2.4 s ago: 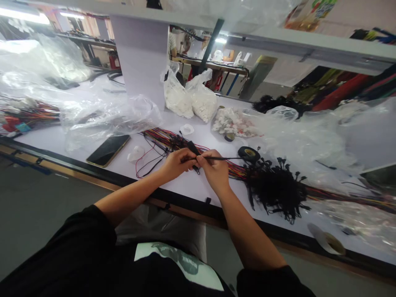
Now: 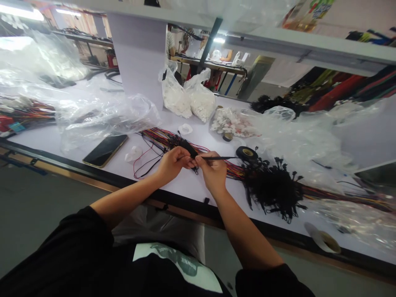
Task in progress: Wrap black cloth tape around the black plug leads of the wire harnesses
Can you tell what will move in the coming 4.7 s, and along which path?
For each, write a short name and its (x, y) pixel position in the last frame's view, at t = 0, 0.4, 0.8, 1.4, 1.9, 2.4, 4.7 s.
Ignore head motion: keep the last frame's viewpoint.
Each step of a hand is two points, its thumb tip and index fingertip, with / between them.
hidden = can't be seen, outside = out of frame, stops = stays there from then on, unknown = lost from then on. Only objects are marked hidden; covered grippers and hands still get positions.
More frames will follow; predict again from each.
black cloth tape roll: (189, 151) (184, 148) (189, 175) (191, 167) hidden hidden (205, 155)
wire harness with black plug lead: (202, 158) (202, 161) (201, 161) (199, 159) (190, 153) (188, 157) (279, 165)
left hand: (193, 156)/(186, 156) (192, 158)/(191, 158) (191, 160)/(188, 162) (192, 161)/(190, 163) (186, 156)/(184, 161) (186, 162)/(185, 164) (166, 140)/(161, 142)
right hand: (196, 155)/(198, 157) (197, 157)/(198, 160) (193, 160)/(195, 163) (192, 156)/(197, 161) (186, 161)/(185, 151) (191, 163)/(185, 149) unknown

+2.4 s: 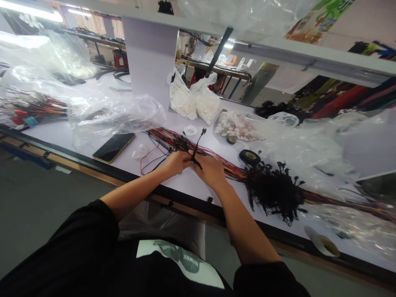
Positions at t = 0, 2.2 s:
wire harness with black plug lead: (193, 158) (282, 169)
left hand: (191, 162)/(190, 164) (172, 140)/(167, 142)

